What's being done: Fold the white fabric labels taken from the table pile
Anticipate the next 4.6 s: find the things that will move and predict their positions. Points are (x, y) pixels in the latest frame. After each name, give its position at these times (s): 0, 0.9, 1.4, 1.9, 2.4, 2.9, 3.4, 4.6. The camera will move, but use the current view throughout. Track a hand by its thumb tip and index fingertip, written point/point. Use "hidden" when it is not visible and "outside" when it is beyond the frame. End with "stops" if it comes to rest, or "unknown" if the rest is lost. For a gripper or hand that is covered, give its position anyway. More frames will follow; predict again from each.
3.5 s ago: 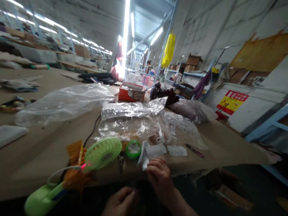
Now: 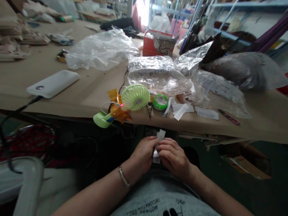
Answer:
white fabric label: (159, 140) (158, 149) (159, 154) (158, 155) (158, 157) (158, 158) (159, 164) (152, 155)
left hand: (164, 143)/(165, 143) (163, 140)/(163, 142) (167, 143)/(170, 147) (167, 146)/(167, 150) (168, 149)/(167, 152) (167, 146)/(167, 153) (170, 154)/(170, 158) (160, 144)/(162, 149)
right hand: (162, 157)/(158, 159) (163, 157)/(159, 154) (164, 140)/(165, 142) (164, 144)/(160, 135) (165, 145)/(160, 133) (165, 148)/(159, 137) (168, 154)/(160, 150) (159, 140)/(158, 140)

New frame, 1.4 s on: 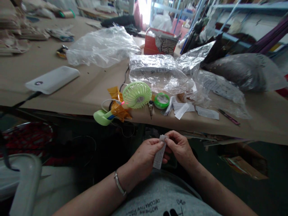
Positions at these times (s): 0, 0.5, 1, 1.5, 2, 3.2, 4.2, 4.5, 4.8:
white fabric label: (159, 152) (159, 153) (158, 156) (158, 156) (160, 162) (152, 154) (149, 128) stops
left hand: (168, 142)/(170, 146) (167, 145)/(168, 148) (169, 148)/(168, 150) (167, 145)/(167, 151) (171, 152)/(171, 156) (161, 143)/(162, 148) (150, 124)/(153, 127) stops
right hand: (165, 139)/(165, 141) (165, 143)/(161, 133) (165, 144)/(161, 132) (165, 146)/(159, 135) (169, 153)/(160, 149) (159, 138)/(159, 138) (153, 123)/(153, 126) (154, 122)/(153, 124) (154, 121)/(153, 123)

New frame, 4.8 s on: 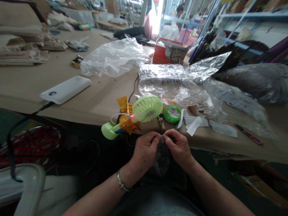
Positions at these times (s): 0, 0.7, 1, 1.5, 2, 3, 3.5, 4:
white fabric label: (160, 144) (160, 147) (159, 152) hidden hidden hidden hidden hidden
white fabric label: hidden hidden hidden hidden (181, 135) (176, 157) (176, 158) (172, 158)
left hand: (160, 137)/(163, 142) (161, 139)/(164, 145) (158, 143)/(161, 149) (161, 154)/(164, 154) (176, 148)/(177, 151) (182, 148)/(184, 149) (182, 148)/(181, 151) (179, 153)/(179, 151)
right hand: (164, 137)/(164, 139) (165, 139)/(164, 142) (180, 142)/(177, 140) (179, 133)/(178, 128) (184, 146)/(180, 146) (193, 152)/(189, 151) (180, 170)/(173, 168) (215, 153)/(214, 142)

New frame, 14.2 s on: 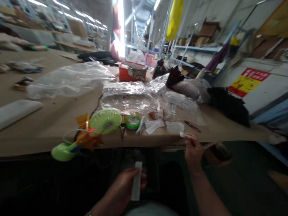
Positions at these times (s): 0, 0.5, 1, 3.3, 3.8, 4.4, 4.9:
white fabric label: (137, 181) (141, 178) (139, 175) hidden hidden (133, 181) (138, 193)
white fabric label: (183, 135) (145, 173) hidden hidden hidden hidden hidden
left hand: (141, 169)/(142, 170) (148, 164)/(149, 164) (144, 167)/(145, 165) (103, 132)/(110, 130) (111, 131)/(115, 125) (142, 169)/(143, 173) (147, 180)/(148, 183)
right hand: (188, 138)/(186, 138) (150, 176)/(145, 178) (140, 183)/(136, 188) unknown

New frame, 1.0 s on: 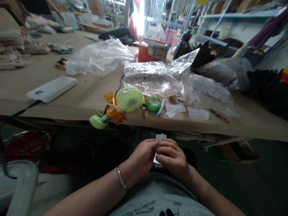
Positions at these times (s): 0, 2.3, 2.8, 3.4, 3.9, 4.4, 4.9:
white fabric label: (159, 150) hidden hidden (154, 154) (158, 164) (155, 164) (155, 162)
left hand: (164, 144)/(165, 144) (128, 108)/(133, 108) (135, 107)/(138, 103) (163, 146)/(163, 150) (167, 156)/(167, 159) (163, 153)/(164, 159) (163, 152)/(162, 160)

